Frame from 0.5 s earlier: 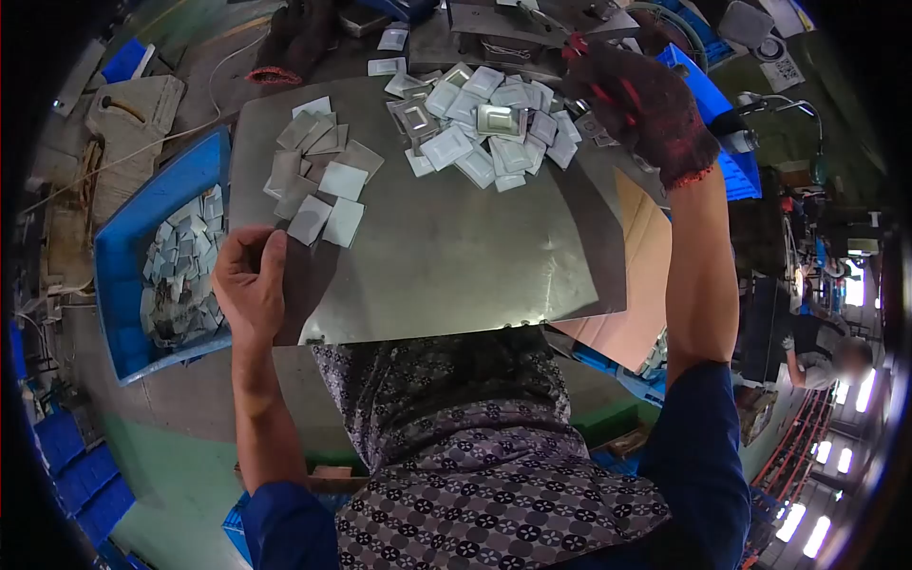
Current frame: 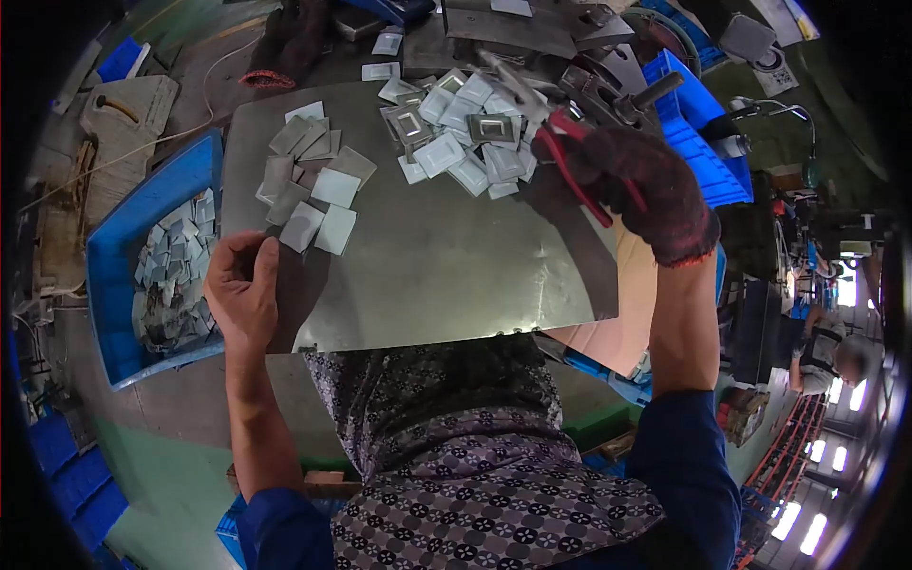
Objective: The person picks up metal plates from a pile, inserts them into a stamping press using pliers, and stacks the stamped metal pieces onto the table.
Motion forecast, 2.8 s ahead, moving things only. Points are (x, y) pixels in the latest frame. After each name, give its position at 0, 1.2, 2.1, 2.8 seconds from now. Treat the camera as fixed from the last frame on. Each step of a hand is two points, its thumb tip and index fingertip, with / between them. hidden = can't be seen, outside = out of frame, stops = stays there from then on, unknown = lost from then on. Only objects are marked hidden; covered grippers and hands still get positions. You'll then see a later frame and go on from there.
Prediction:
red-handled pliers: (549, 125) (455, 236) (565, 70) (570, 45)
square metal plate: (301, 227) (287, 233) (503, 5) (526, 6)
right hand: (591, 182)/(578, 152) (523, 260)/(494, 246) (590, 119)/(567, 107) (601, 58)/(580, 78)

